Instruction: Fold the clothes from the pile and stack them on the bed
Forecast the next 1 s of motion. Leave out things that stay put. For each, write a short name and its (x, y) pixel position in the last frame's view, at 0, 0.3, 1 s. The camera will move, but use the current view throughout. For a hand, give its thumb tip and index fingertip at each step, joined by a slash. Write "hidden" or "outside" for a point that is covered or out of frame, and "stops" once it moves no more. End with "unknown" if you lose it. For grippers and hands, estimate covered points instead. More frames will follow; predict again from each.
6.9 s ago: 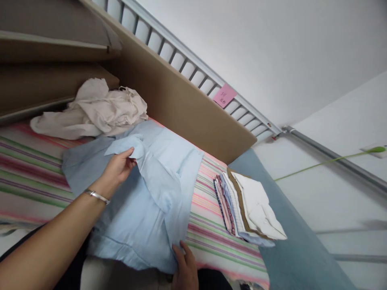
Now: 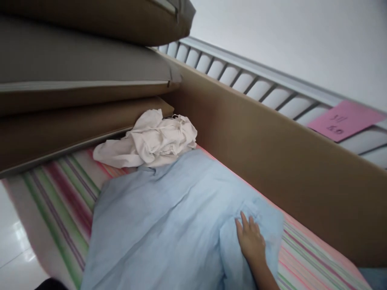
light blue shirt: (178, 230) (181, 220) (170, 227)
right hand: (237, 223)/(243, 214) (238, 210)/(241, 203) (185, 159)/(182, 158)

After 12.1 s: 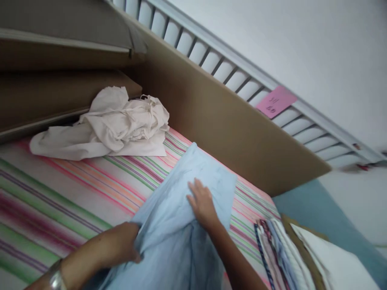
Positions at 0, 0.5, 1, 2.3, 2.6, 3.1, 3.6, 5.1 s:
light blue shirt: (178, 222) (172, 272) outside outside outside outside (187, 264) (199, 263)
left hand: (137, 258)/(140, 241) (114, 249)/(123, 232) outside outside outside outside (212, 244)/(208, 242) (192, 238)/(184, 222)
right hand: (191, 191)/(190, 180) outside unknown

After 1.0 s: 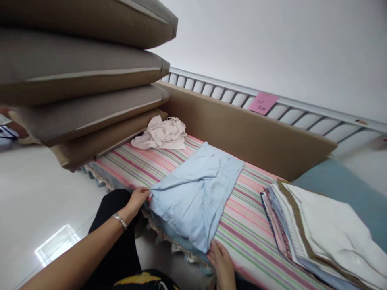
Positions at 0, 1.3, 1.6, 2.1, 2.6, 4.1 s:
light blue shirt: (195, 191) (195, 195) (196, 195) (200, 193) (202, 193) (207, 188)
left hand: (153, 191)/(150, 191) (168, 214)/(165, 212) (171, 224)/(167, 232) (204, 215)/(201, 219) (216, 185)/(214, 185) (204, 182)/(200, 178)

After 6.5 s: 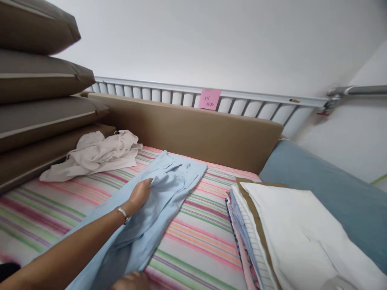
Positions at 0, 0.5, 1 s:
light blue shirt: (148, 213) (140, 220) (127, 227)
left hand: (151, 187)/(155, 183) (126, 204)/(125, 192) (38, 289)/outside

